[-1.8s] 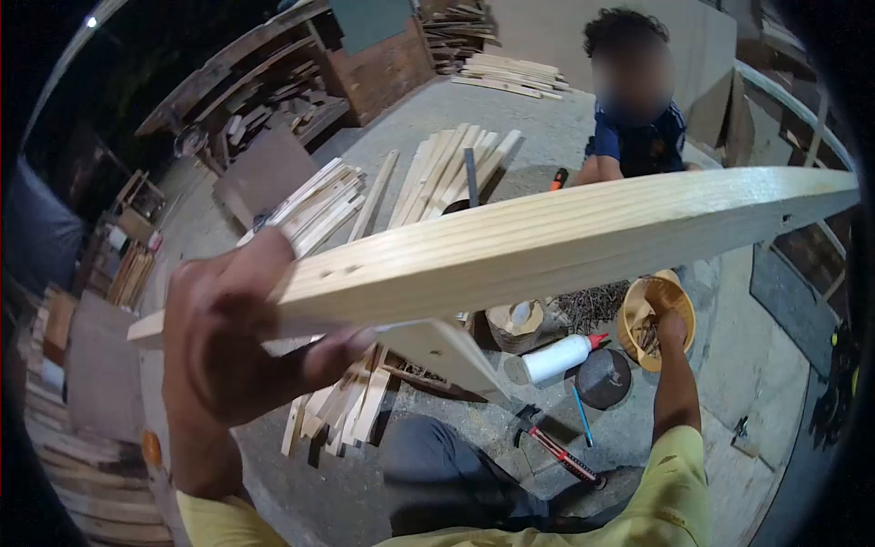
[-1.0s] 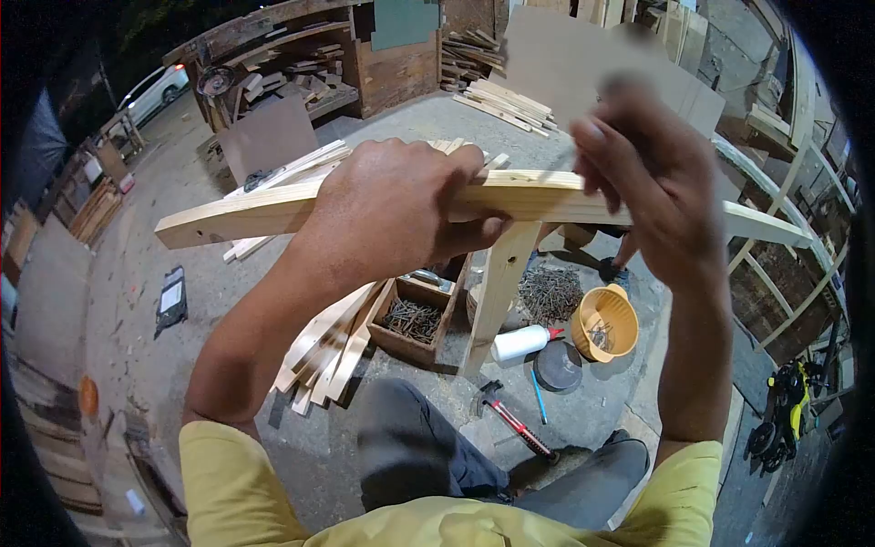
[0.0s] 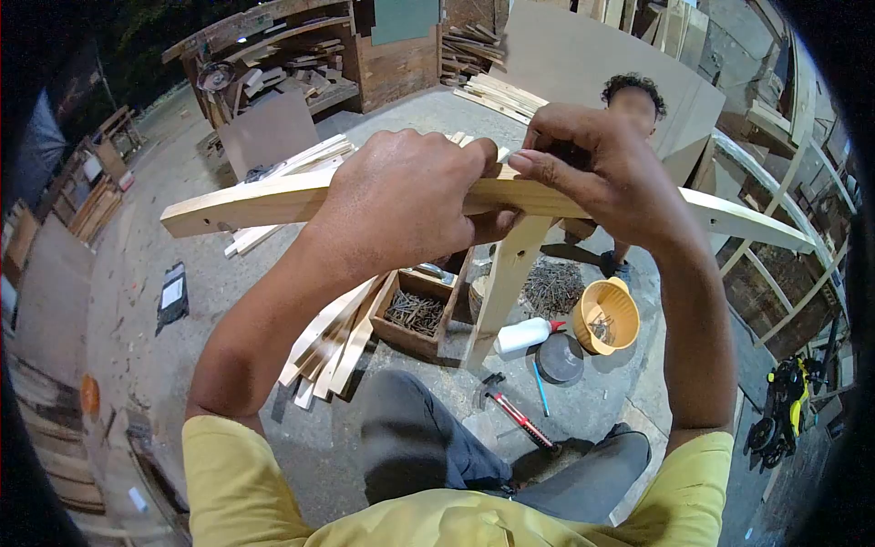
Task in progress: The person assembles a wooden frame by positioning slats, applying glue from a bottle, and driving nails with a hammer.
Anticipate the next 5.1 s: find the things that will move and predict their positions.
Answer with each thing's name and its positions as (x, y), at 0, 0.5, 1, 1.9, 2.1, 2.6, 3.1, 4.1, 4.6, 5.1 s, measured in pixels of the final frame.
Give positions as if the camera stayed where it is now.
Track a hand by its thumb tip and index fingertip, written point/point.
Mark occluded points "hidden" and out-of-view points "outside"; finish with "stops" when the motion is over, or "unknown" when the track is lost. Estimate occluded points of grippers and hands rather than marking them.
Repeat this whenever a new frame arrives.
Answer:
T-shaped wooden frame: (526, 200) (515, 175) (510, 170) (517, 179) (516, 177) (509, 173) (505, 170) (510, 170) stops
red-handled claw hammer: (517, 412) (517, 412) (517, 412) (525, 402) (550, 405) (692, 53) (599, 69) (817, 147) (801, 126) (729, 89)
steel nail: (525, 143) (506, 136) stops
left hand: (503, 220)/(461, 175) (493, 204)/(444, 161) (470, 173)/(441, 150) (484, 196)/(450, 152) (491, 198)/(454, 148) (484, 196)/(449, 153) (474, 192)/(440, 154) (482, 188)/(443, 152) (486, 191)/(445, 157) (491, 193)/(447, 155)
right hand: (519, 161)/(533, 158) (578, 231)/(572, 240) (516, 323)/(518, 327) (529, 417)/(536, 402) (564, 421)/(563, 409) (727, 108)/(699, 52) (677, 122)/(638, 92) unknown

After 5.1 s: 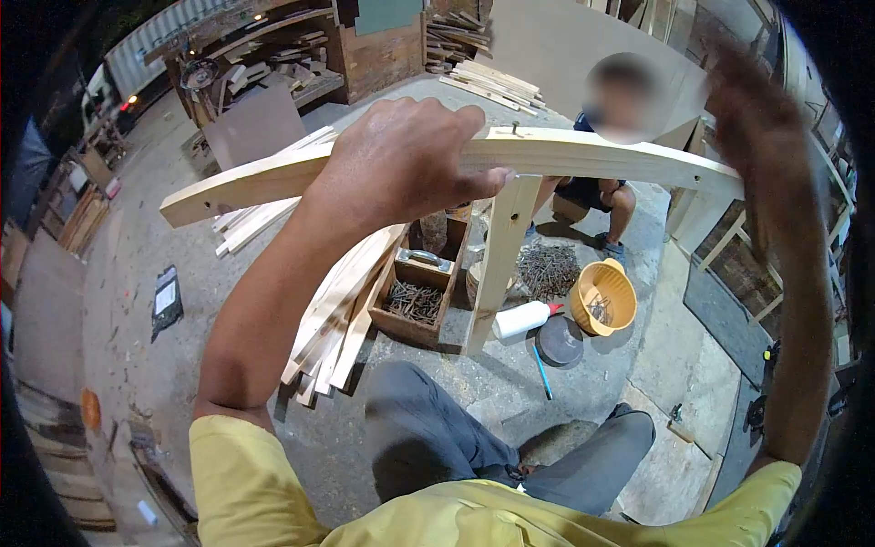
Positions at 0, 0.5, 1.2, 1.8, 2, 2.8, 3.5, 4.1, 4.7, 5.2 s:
T-shaped wooden frame: (518, 155) (520, 154) (515, 150) (478, 134) (476, 134) (432, 161) (443, 160) (405, 144) (382, 133) (517, 150)
red-handled claw hammer: (731, 75) (622, 106) (782, 85) (521, 362) (510, 399) (520, 412) stops
left hand: (497, 176)/(450, 138) (502, 178)/(448, 145) (492, 173)/(444, 139) (454, 139)/(414, 140) (458, 167)/(431, 123) (451, 198)/(377, 178) (451, 195)/(396, 175) (396, 165)/(361, 133) (370, 131)/(334, 109) (502, 130)/(451, 147)
right hand: (709, 105)/(703, 73) (659, 139)/(650, 108) (776, 43)/(741, 38) (536, 378)/(532, 365) (518, 403)/(517, 396) (409, 255)/(435, 216) (420, 253)/(437, 222) (620, 283)/(621, 286) (610, 306)/(609, 308) (612, 257)/(608, 253)

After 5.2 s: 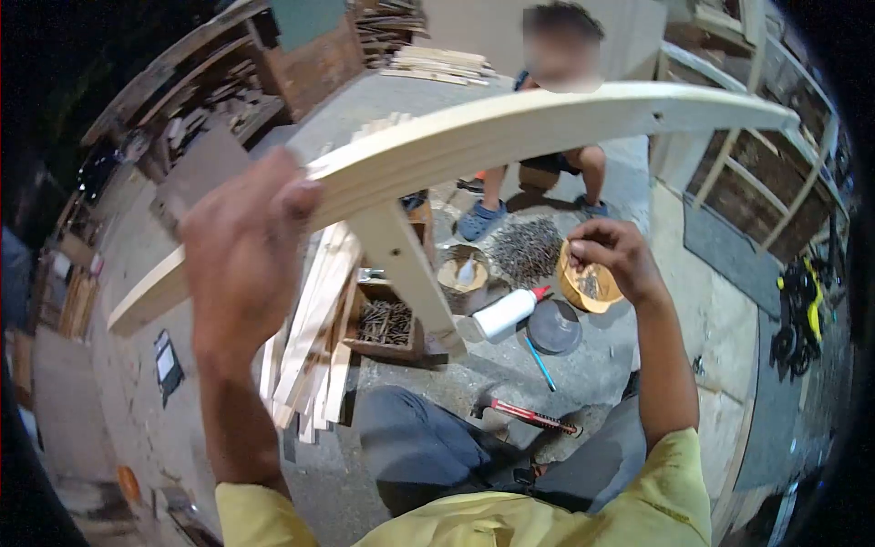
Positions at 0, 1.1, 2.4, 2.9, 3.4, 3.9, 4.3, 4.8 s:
T-shaped wooden frame: (362, 178) (354, 213) (374, 203) (374, 200) (385, 190) (387, 178) stops
red-handled claw hammer: (524, 414) (524, 414) (524, 414) (524, 414) (504, 408) (509, 406) hidden hidden
steel nail: (574, 242) (307, 163) (338, 158) (313, 170) (315, 160) stops
left hand: (314, 169)/(283, 206) (356, 267)/(287, 209) (368, 262)/(300, 191) (367, 254)/(309, 192) (395, 254)/(314, 179) (403, 218)/(323, 170) (405, 224)/(331, 165) (409, 227)/(329, 173)
right hand: (575, 247)/(571, 241) (317, 122)/(329, 98) (334, 110)/(332, 85) (347, 131)/(333, 90) (510, 422)/(511, 409) (528, 417)/(528, 398) unknown

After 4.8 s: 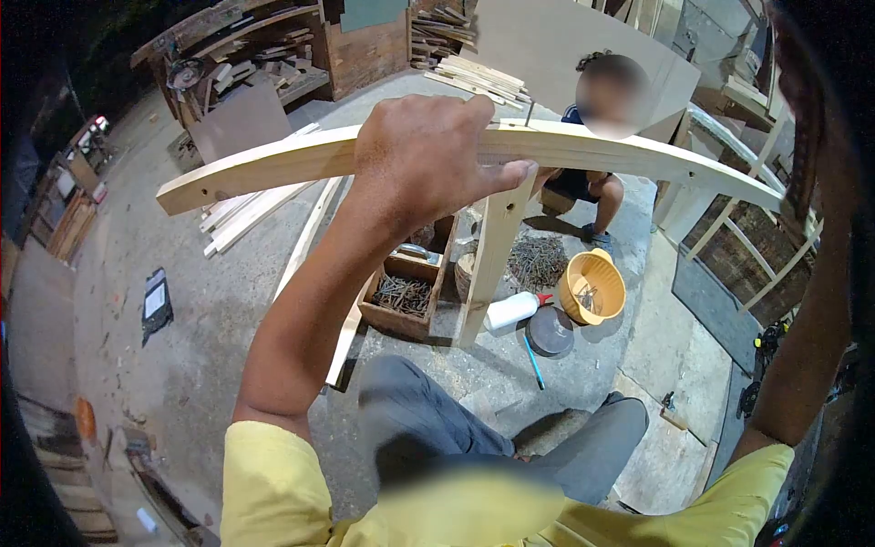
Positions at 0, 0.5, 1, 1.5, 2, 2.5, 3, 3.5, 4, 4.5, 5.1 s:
T-shaped wooden frame: (520, 145) (516, 141) (518, 142) (518, 142) (516, 146) (519, 175) (508, 155) (495, 134) (448, 113) (378, 111) (417, 132)
red-handled claw hammer: (807, 116) (806, 121) (769, 126) (639, 112) (624, 309) (513, 389) (514, 387) (526, 394) stops
left hand: (528, 179)/(468, 129) (520, 171)/(460, 130) (528, 172)/(468, 127) (527, 174)/(466, 131) (538, 173)/(495, 124) (538, 162)/(490, 132) (511, 161)/(451, 122) (494, 158)/(459, 102) (454, 145)/(406, 91) (378, 136)/(343, 100) (420, 143)/(384, 99)

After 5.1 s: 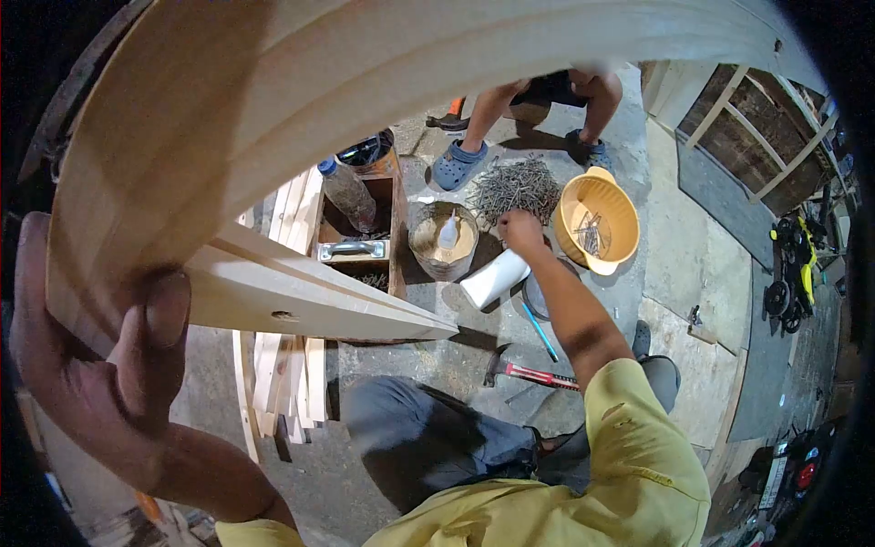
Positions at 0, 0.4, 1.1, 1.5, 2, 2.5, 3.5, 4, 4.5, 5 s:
T-shaped wooden frame: (150, 219) (168, 190) (102, 293) (98, 413) (127, 448) (112, 394) (151, 352) (122, 401) (129, 357) (140, 357)
red-handled claw hammer: (535, 375) (535, 375) (535, 375) (535, 375) (535, 375) (518, 370) hidden hidden hidden hidden
bent steel nail: hidden hidden hidden hidden hidden (28, 308) (65, 272) (47, 326) (46, 271) (56, 280)
left hand: (146, 263)/(74, 214) (163, 268)/(100, 217) (187, 400)/(78, 294) unknown

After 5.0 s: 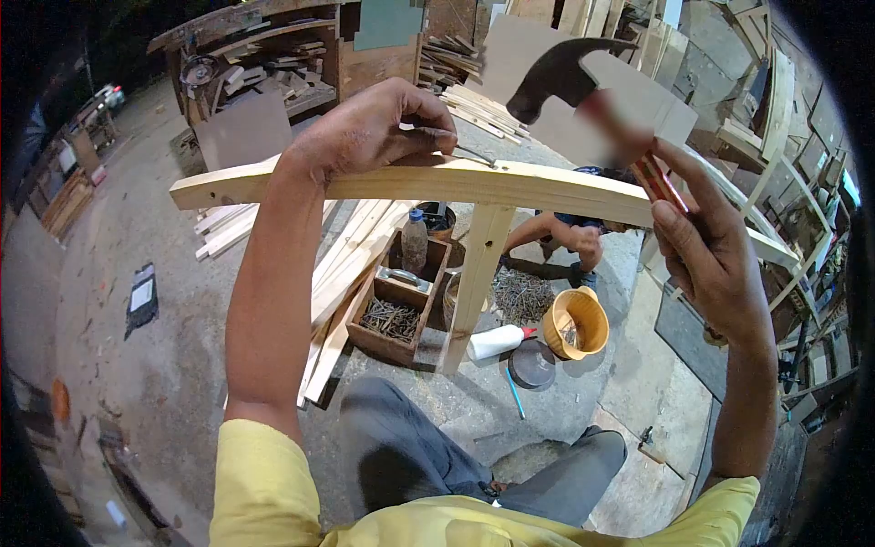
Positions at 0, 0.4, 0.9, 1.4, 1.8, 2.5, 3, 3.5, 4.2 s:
T-shaped wooden frame: (494, 186) (496, 186) (489, 178) (470, 166) (379, 164) (208, 174) (135, 200) (131, 127) (300, 137)
red-handled claw hammer: (637, 153) (782, 140) (759, 156) (492, 413) (505, 417) (515, 422) (531, 430) stops
bent steel nail: (474, 155) (477, 155) (470, 140) hidden hidden (254, 31) (79, 71) hidden hidden
left hand: (440, 151)/(445, 145) (453, 146)/(445, 143) (451, 136)/(431, 141) (438, 113)/(423, 111) (438, 85)/(424, 105) (231, 53)/(247, 80) (68, 113)/(90, 105) unknown
right hand: (659, 207)/(647, 151) (759, 130)/(772, 98) (746, 212)/(743, 166) (492, 427)/(495, 414) (499, 428)/(501, 423) (444, 401)/(457, 354) (440, 418)/(447, 398) (395, 421)/(403, 406) (673, 369)/(704, 336)

